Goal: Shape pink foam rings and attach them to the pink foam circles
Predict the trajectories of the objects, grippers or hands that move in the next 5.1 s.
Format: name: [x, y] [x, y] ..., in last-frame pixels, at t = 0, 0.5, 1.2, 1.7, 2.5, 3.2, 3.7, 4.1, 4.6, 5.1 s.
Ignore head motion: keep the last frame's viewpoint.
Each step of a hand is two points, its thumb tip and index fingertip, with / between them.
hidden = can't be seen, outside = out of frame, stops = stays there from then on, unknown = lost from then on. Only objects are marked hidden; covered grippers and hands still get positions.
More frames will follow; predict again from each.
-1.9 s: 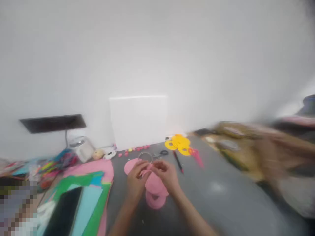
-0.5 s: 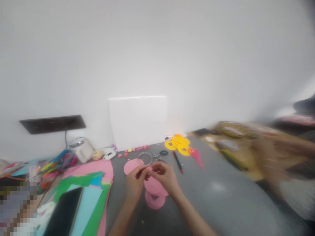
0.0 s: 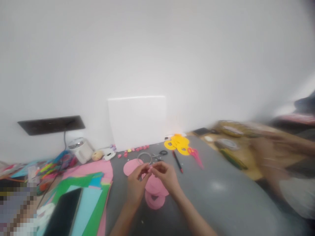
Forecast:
small rolled pink foam flower: [149, 170] [150, 171] [151, 170] [149, 171] [151, 145] [152, 144] [150, 145] stops
left hand: [151, 171]/[149, 165] [149, 168]/[150, 168] [152, 171]/[155, 169] [148, 169]/[151, 169] [138, 174]/[136, 167] [139, 175]/[136, 166] [139, 174]/[137, 166] [138, 177]/[143, 171] [139, 178]/[146, 174] [113, 177]/[115, 170]
right hand: [151, 168]/[152, 169] [153, 168]/[152, 169] [151, 174]/[149, 170] [150, 175]/[147, 169] [152, 146]/[151, 145] [154, 148]/[151, 144] [160, 169]/[156, 168] [159, 195]/[155, 189] [162, 189]/[159, 187] [164, 188]/[158, 184]

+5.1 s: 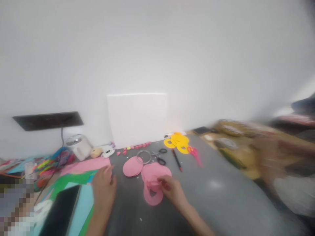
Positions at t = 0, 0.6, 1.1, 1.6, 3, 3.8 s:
pink foam spiral strip: [154, 182] [159, 181] [152, 186] [147, 193] [143, 188] [141, 178]
left hand: [112, 175]/[113, 168] [77, 197]/[64, 195] [114, 190]/[110, 180] [139, 195]/[143, 191] [135, 181]/[139, 181] [133, 163]/[135, 173]
right hand: [163, 186]/[157, 182] [168, 173]/[166, 177] [159, 176]/[158, 178] [155, 187]/[153, 178] [156, 188]/[154, 180] [151, 159]/[147, 160]

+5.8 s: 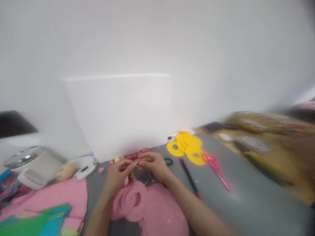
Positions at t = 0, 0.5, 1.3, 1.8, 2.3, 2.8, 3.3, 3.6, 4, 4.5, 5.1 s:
pink foam spiral strip: [132, 200] [132, 195] [132, 196] [132, 197] [132, 197] [132, 196] [133, 194] [133, 193] [134, 186] [139, 177] [137, 177]
left hand: [137, 163]/[136, 167] [138, 159]/[137, 164] [139, 160]/[138, 166] [140, 161]/[140, 171] [141, 165]/[141, 175] [142, 171]/[139, 183] [139, 161]/[137, 171] [139, 159]/[136, 171] [138, 162]/[136, 173] [139, 162]/[140, 155] [134, 157]/[138, 151]
right hand: [139, 163]/[138, 158] [141, 159]/[139, 156] [139, 162]/[140, 156] [138, 168]/[140, 158] [137, 174]/[138, 161] [136, 185]/[135, 163] [139, 165]/[136, 160] [137, 164]/[135, 161] [141, 157]/[141, 157] [147, 152]/[147, 152] [147, 152]/[148, 148]

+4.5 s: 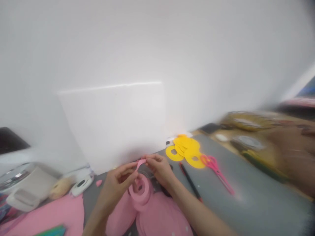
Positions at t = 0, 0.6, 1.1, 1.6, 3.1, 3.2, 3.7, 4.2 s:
left hand: [139, 172]/[140, 164] [133, 166]/[137, 160] [135, 167]/[140, 167] [134, 166]/[138, 163] [137, 167]/[140, 170] [137, 167]/[140, 170] [136, 166]/[138, 173] [134, 167]/[138, 161]

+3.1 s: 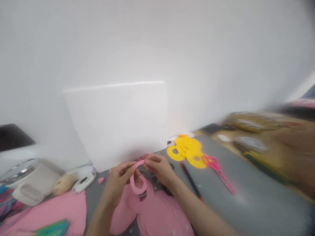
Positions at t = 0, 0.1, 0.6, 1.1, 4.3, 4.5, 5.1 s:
pink foam spiral strip: [139, 185] [139, 185] [139, 183] [140, 185] [143, 183] [143, 185] [149, 193]
left hand: [138, 166]/[142, 168] [139, 165]/[142, 168] [137, 164]/[140, 172] [135, 165]/[139, 159] [129, 176]/[128, 168] [140, 167]/[140, 170] [149, 179]/[144, 187]
right hand: [145, 162]/[146, 161] [145, 162]/[146, 161] [145, 162]/[145, 160] [148, 159]/[148, 159] [145, 163]/[146, 161] [147, 161]/[148, 160] [157, 157]/[157, 156]

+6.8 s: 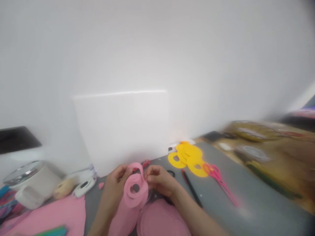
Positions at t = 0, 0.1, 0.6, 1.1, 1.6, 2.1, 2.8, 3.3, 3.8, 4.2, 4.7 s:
pink foam spiral strip: [136, 187] [135, 188] [137, 201] [148, 194] [141, 197] [141, 197] [142, 195] [141, 193] [140, 192] stops
left hand: [135, 167]/[136, 170] [134, 167]/[135, 170] [127, 170]/[130, 170] [139, 185]/[141, 175] [143, 173]/[144, 186] [141, 173]/[142, 181] [141, 172]/[142, 183] [142, 173]/[142, 184] [141, 172]/[141, 183] [142, 173]/[142, 183] [140, 173]/[139, 184]
right hand: [147, 180]/[147, 177] [147, 180]/[148, 177] [148, 180]/[149, 178] [152, 173]/[153, 172] [145, 176]/[147, 174] [144, 174]/[144, 173] [145, 172]/[145, 171] stops

